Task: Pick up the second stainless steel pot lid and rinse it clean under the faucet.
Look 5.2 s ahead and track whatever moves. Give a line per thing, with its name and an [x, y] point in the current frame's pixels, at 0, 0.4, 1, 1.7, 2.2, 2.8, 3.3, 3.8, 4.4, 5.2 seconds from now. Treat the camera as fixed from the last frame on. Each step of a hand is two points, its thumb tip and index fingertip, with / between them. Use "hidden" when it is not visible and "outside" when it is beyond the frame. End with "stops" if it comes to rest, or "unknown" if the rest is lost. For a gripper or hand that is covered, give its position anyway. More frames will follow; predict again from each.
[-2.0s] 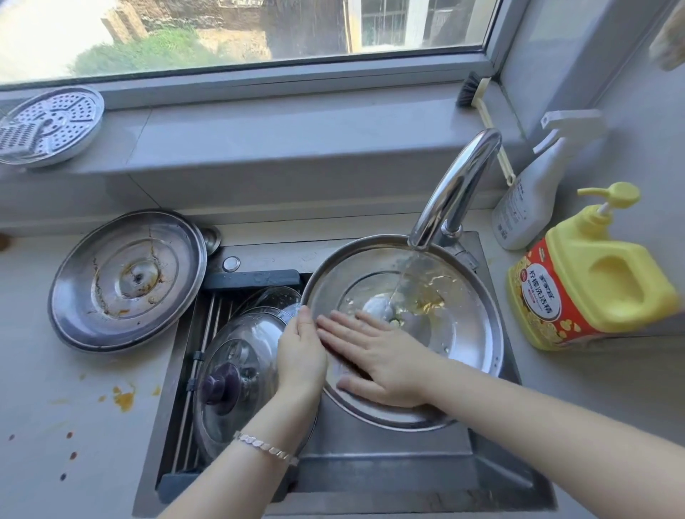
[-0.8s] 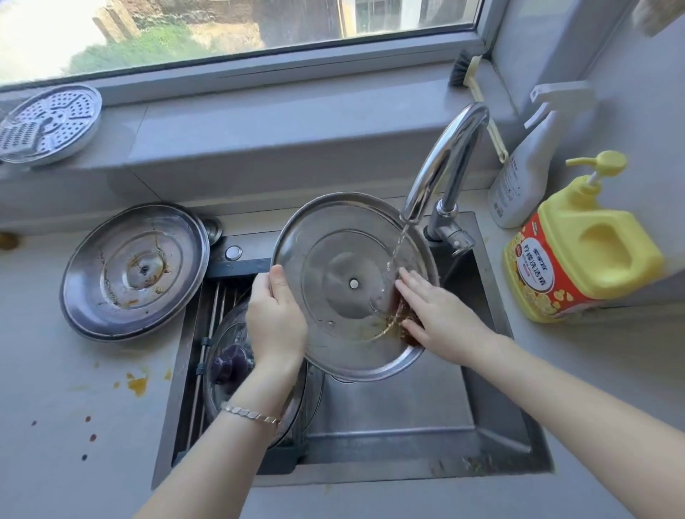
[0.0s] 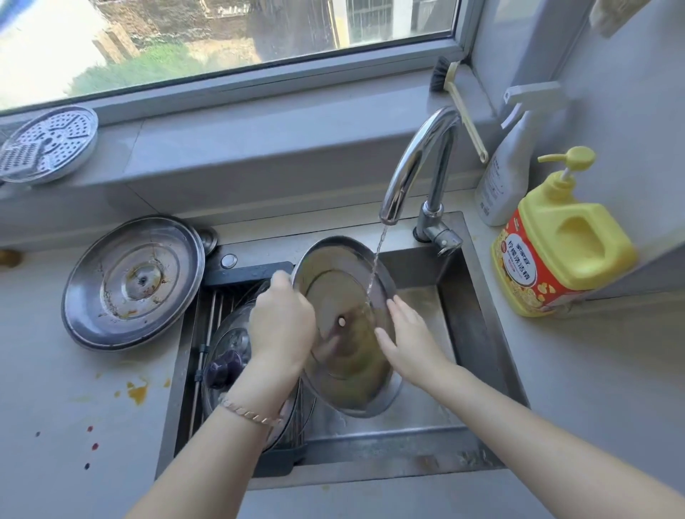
steel pot lid with white knob: [346, 324] [378, 318] [367, 309] [358, 303] [382, 340] [371, 308] [370, 310] [365, 307] [363, 305] [331, 284]
left hand: [293, 279]/[293, 285] [281, 291]/[305, 311] [293, 283]/[309, 306] [286, 287]/[296, 289] [351, 310]/[337, 312] [321, 267]/[349, 283] [304, 267]/[339, 283] [302, 261]/[331, 282] [301, 260]/[324, 288] [254, 262]/[289, 268]
right hand: [377, 324]/[388, 296] [303, 305]/[308, 263] [412, 359]/[408, 313] [363, 366]/[382, 381] [395, 336]/[396, 327] [367, 252]/[372, 241] [343, 230]/[359, 216] [323, 252]/[332, 224] [345, 235]/[364, 216] [368, 275]/[394, 261]

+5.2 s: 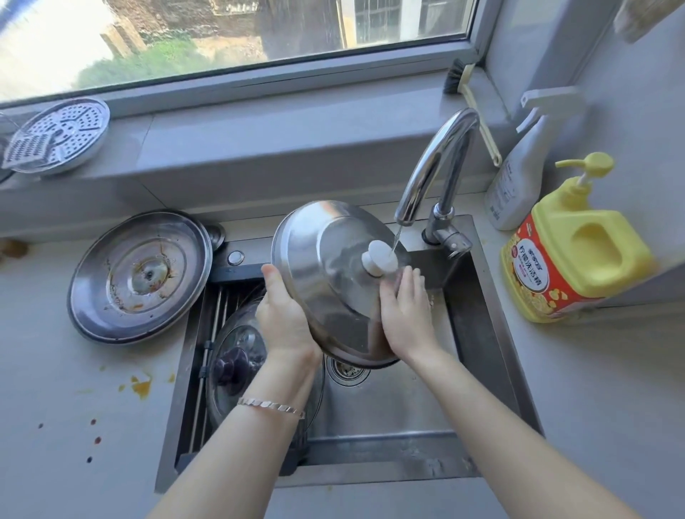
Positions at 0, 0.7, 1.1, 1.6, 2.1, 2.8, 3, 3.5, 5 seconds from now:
steel pot lid with white knob: [342, 284] [349, 298] [385, 339] [374, 331] [345, 308] [385, 311] [420, 315] [393, 317] [429, 319]
left hand: [267, 259]/[301, 266] [270, 272]/[307, 279] [312, 282]/[347, 304] [307, 275]/[339, 298] [270, 269]/[307, 279] [291, 281]/[332, 290] [330, 306]/[350, 324] [316, 312]/[334, 321] [351, 330]/[383, 346]
right hand: [379, 276]/[404, 262] [404, 274]/[417, 262] [389, 241]/[390, 238] [396, 232]/[391, 242] [355, 284]/[363, 273] [452, 265]/[436, 279] [475, 250]/[463, 267] [471, 282]/[454, 284] [453, 211]/[461, 249]

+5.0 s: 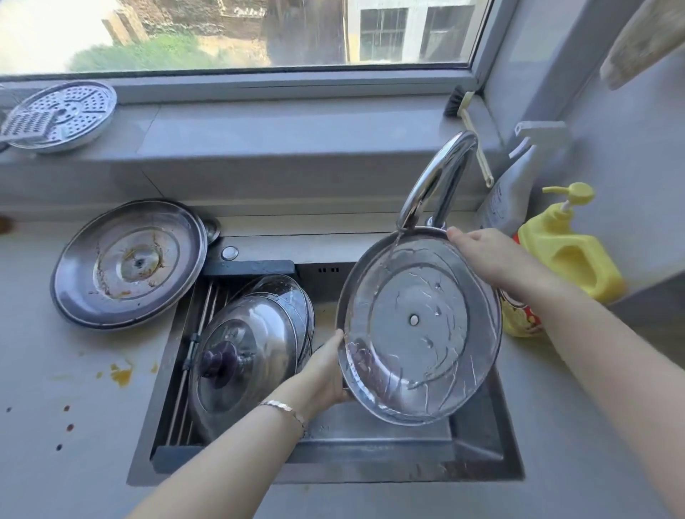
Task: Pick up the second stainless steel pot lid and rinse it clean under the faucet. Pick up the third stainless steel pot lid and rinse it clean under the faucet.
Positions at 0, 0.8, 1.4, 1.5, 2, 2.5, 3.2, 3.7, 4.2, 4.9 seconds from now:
steel pot lid with white knob: [418, 324] [346, 335] [387, 354] [390, 349] [422, 371] [417, 380] [249, 324] [235, 327] [224, 328] [227, 332]
large steel pot lid with black knob: [130, 263] [130, 263] [130, 263] [130, 263] [130, 263] [130, 263] [130, 263] [130, 263] [126, 264] [120, 251]
left hand: [342, 330]/[371, 348] [314, 291]/[322, 271] [346, 309]/[346, 320] [364, 300]/[357, 311] [311, 362]/[322, 355] [297, 374]/[311, 370] [144, 391]/[154, 382] [111, 383]/[126, 375] [142, 304]/[155, 310] [64, 323]/[43, 320]
right hand: [448, 223]/[453, 260] [424, 273]/[425, 261] [338, 369]/[339, 352] [359, 353]/[363, 348] [476, 338]/[472, 352] [473, 342]/[474, 364] [294, 289]/[306, 304] [258, 296]/[278, 310] [256, 309]/[271, 289] [266, 298]/[260, 301]

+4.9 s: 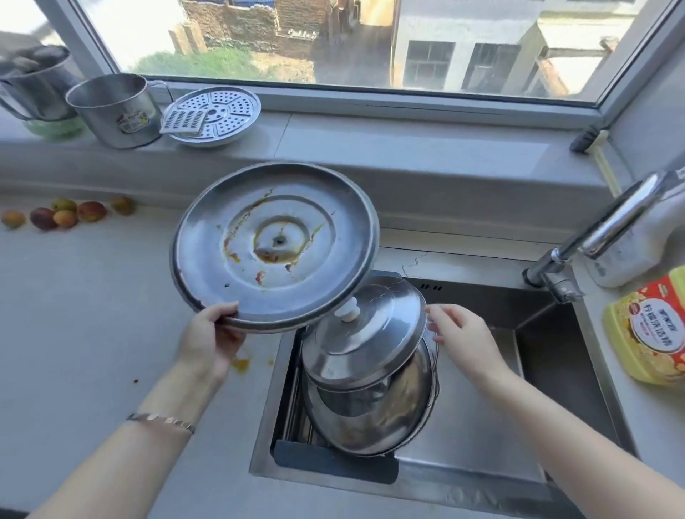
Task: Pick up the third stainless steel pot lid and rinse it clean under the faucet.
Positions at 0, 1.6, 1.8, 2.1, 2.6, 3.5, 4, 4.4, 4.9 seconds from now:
large steel pot lid with black knob: [275, 245] [496, 334] [494, 334] [495, 336] [498, 336] [519, 352] [528, 356] [524, 362] [525, 363]
chrome faucet handle: [565, 290] hidden [572, 289] [574, 290] [581, 290] [603, 288] stops
left hand: [238, 306]/[230, 301] [457, 288]/[461, 299] [455, 287]/[457, 301] [454, 290]/[456, 303] [455, 290]/[458, 304] [470, 304]/[482, 313] [468, 308]/[477, 312] [470, 311]/[477, 321] [470, 315]/[478, 325]

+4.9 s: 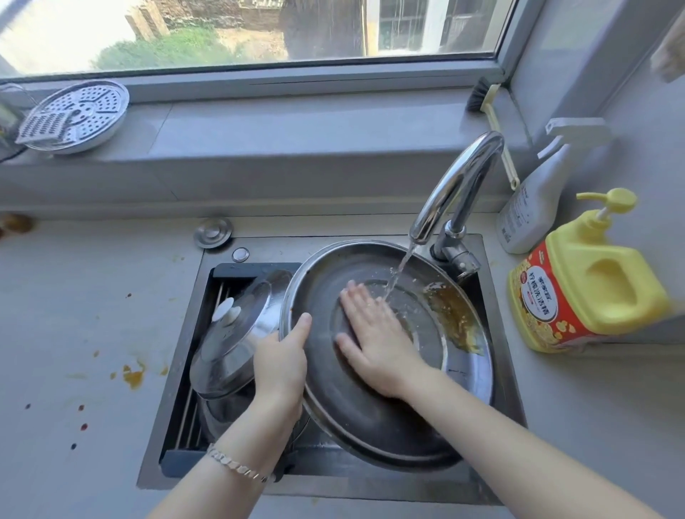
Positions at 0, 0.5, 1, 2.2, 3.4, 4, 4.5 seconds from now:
large steel pot lid with black knob: [387, 352] [359, 317] [347, 300] [441, 389] [352, 335] [409, 341] [381, 321]
left hand: [309, 313]/[322, 321] [283, 290]/[285, 306] [270, 290]/[283, 318] [308, 307]/[341, 326] [318, 259]/[302, 308] [315, 353]/[322, 352] [289, 302]/[296, 307]
right hand: [337, 331]/[342, 284] [357, 351]/[374, 301] [360, 365]/[379, 309] [337, 357]/[327, 315] [409, 343]/[404, 358] [491, 282]/[488, 294] [470, 301]/[467, 303]

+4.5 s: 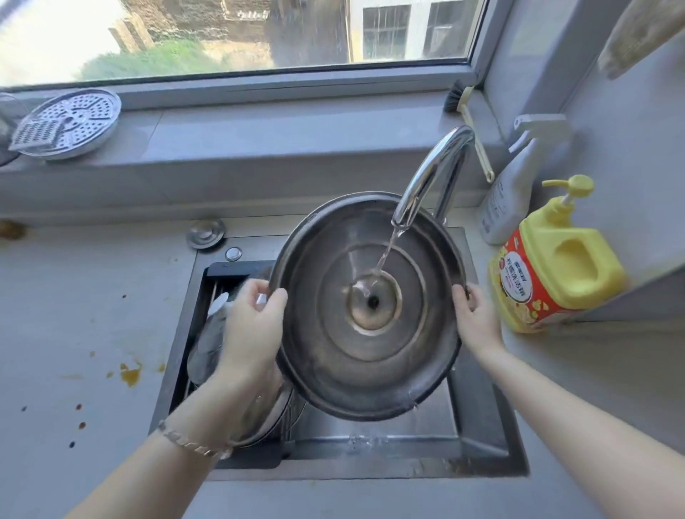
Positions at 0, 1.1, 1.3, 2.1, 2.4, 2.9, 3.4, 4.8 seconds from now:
large steel pot lid with black knob: [369, 305] [412, 353] [391, 345] [370, 335] [365, 338] [362, 319] [361, 324] [327, 289]
left hand: [283, 287]/[289, 292] [394, 332]/[386, 335] [379, 301]/[357, 340] [303, 273]/[331, 305] [310, 279]/[331, 323] [297, 283]/[297, 329] [311, 283]/[308, 327] [239, 282]/[281, 294]
right hand: [453, 285]/[450, 288] [403, 316]/[379, 318] [386, 281]/[377, 277] [313, 284]/[316, 252] [321, 273]/[336, 243] [401, 248]/[414, 273] [352, 233]/[382, 245] [305, 332]/[338, 282]

